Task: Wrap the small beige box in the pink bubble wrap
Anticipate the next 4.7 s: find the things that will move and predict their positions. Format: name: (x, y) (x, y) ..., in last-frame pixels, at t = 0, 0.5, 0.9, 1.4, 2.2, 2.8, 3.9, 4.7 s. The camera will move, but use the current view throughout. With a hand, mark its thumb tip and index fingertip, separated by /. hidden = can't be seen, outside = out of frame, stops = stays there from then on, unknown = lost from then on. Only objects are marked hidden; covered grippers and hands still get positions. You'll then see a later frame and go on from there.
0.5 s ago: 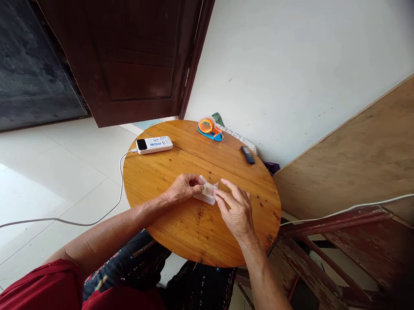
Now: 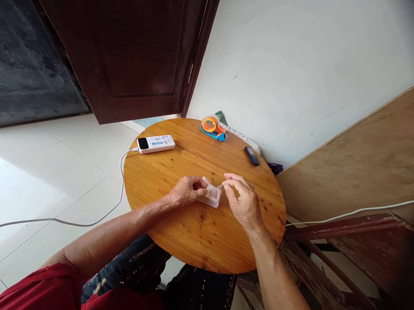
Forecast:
pink bubble wrap sheet: (211, 194) (210, 194) (209, 192) (213, 192) (216, 192) (213, 193) (219, 187) (212, 183)
small beige box: (211, 195) (211, 194) (212, 194) (212, 194) hidden hidden (229, 206) (229, 206)
left hand: (205, 191)/(204, 191) (205, 191)/(204, 191) (206, 192)/(204, 191) (206, 195)/(207, 182) (206, 189)/(208, 186) (206, 180)/(209, 180) (212, 164)/(213, 163) unknown
right hand: (227, 185)/(220, 186) (218, 195)/(210, 196) (217, 190)/(213, 197) (233, 180)/(229, 185) (231, 162)/(226, 167) (223, 172)/(225, 176) (224, 175)/(222, 174) (231, 172)/(227, 175)

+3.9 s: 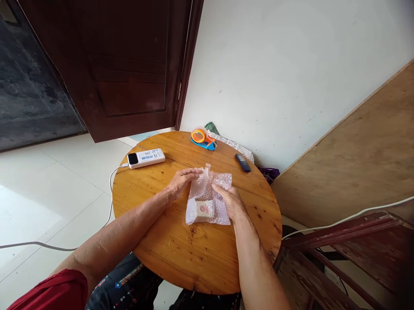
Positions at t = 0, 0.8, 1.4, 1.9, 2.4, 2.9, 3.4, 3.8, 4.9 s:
pink bubble wrap sheet: (208, 197) (202, 193) (203, 194) (206, 193) (195, 203) (195, 210) (195, 204) (193, 202) (196, 216)
small beige box: (205, 209) (205, 209) (205, 209) (205, 209) (205, 209) (205, 209) (205, 209) (199, 220) (246, 216)
right hand: (211, 184)/(211, 183) (219, 180)/(217, 184) (221, 186)/(221, 183) (222, 187)/(222, 183) (220, 187)/(221, 182) (222, 187)/(223, 181) (225, 185)/(230, 180) (200, 221)/(196, 201) (206, 228)/(203, 206)

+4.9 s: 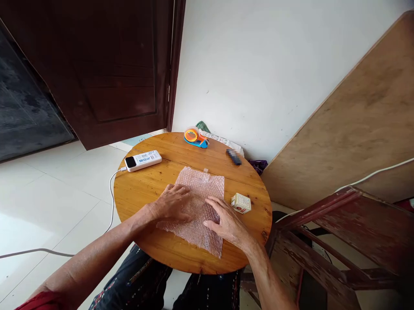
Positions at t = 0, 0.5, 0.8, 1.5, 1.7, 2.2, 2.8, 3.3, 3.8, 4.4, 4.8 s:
pink bubble wrap sheet: (197, 209) (197, 206) (197, 207) (194, 206) (194, 206) (193, 205) (194, 201) (197, 203) (190, 200) stops
small beige box: (241, 203) (241, 203) (242, 203) (201, 201) (200, 202) (198, 201) (198, 203) (198, 202) (197, 204) (197, 206) (197, 207)
left hand: (191, 218)/(196, 198) (190, 217)/(190, 194) (192, 237)/(194, 214) (189, 247)/(192, 229) (188, 247)/(191, 230) (184, 241)/(188, 231) (181, 237)/(189, 224) (187, 220)/(190, 223) (184, 224)/(188, 227) (183, 225)/(187, 225) (187, 226)/(187, 226)
right hand: (207, 219)/(202, 199) (214, 218)/(212, 202) (240, 207)/(242, 193) (200, 206)/(199, 192) (200, 209)/(199, 189) (200, 207)/(200, 192) (207, 230)/(200, 223) (204, 205)/(202, 203) (200, 209)/(194, 198) (198, 212)/(194, 200) (199, 215)/(196, 196)

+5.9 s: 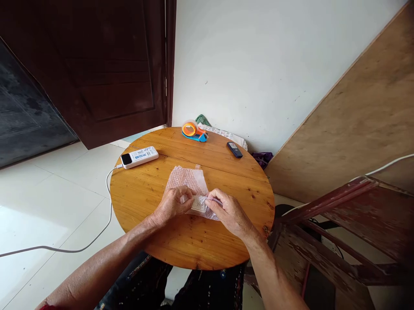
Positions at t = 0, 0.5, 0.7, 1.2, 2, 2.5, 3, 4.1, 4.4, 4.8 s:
pink bubble wrap sheet: (192, 189) (194, 189) (192, 190) (198, 191) (199, 192) (198, 187) (191, 188) (204, 192) (208, 193) (204, 194)
left hand: (190, 200)/(190, 202) (191, 202)/(193, 188) (193, 202)/(197, 188) (191, 201)/(198, 190) (192, 199)/(194, 198) (187, 197)/(192, 194) (169, 197)/(166, 185) (193, 206)/(199, 203) (196, 206)/(201, 202) (196, 207)/(202, 203)
right hand: (207, 199)/(210, 205) (206, 198)/(207, 202) (206, 198)/(209, 207) (208, 195)/(210, 203) (211, 195)/(217, 202) (197, 211)/(193, 206) (199, 207)/(190, 202) (208, 207)/(208, 178) (221, 210)/(230, 195) (212, 202)/(223, 187)

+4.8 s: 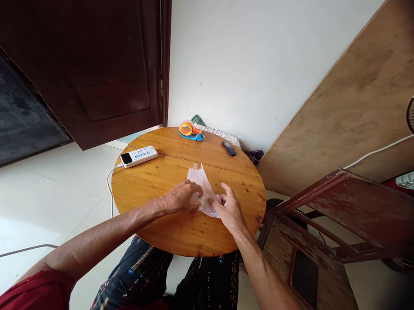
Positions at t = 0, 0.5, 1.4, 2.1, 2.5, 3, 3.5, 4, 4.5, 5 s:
pink bubble wrap sheet: (202, 189) (204, 188) (198, 182) (199, 187) (199, 188) (201, 187) (202, 184) (203, 182) (200, 186) (199, 200)
left hand: (196, 202)/(202, 198) (197, 202)/(199, 204) (200, 199)/(200, 186) (196, 201)/(200, 189) (197, 201)/(197, 185) (198, 201)/(200, 188) (197, 203)/(203, 185) (197, 202)/(205, 194) (197, 199)/(192, 173) (199, 199)/(196, 194)
right hand: (210, 197)/(220, 183) (210, 194)/(213, 181) (204, 199)/(198, 179) (208, 187)/(207, 177) (206, 187)/(211, 179) (206, 185)/(209, 179) (198, 182)/(203, 181) (200, 181)/(202, 179) (200, 186)/(201, 185) (206, 202)/(202, 200)

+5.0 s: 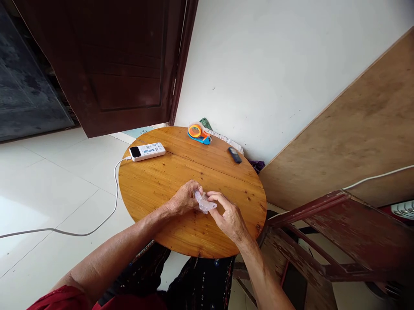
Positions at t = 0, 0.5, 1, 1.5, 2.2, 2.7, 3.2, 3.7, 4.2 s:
pink bubble wrap sheet: (204, 201) (200, 206) (203, 199) (202, 195) (200, 197) (203, 193) stops
left hand: (202, 201)/(201, 195) (191, 209)/(198, 202) (198, 198)/(198, 196) (202, 192)/(200, 180) (203, 194)/(202, 188) (204, 200)/(204, 182) (204, 196)/(201, 175) (203, 194)/(201, 175) (204, 193)/(203, 178)
right hand: (211, 205)/(207, 202) (208, 212)/(204, 206) (206, 203)/(205, 199) (209, 190)/(207, 196) (203, 203)/(202, 191) (207, 190)/(202, 188) (205, 181)/(202, 183) (206, 179)/(204, 185) (206, 181)/(206, 187)

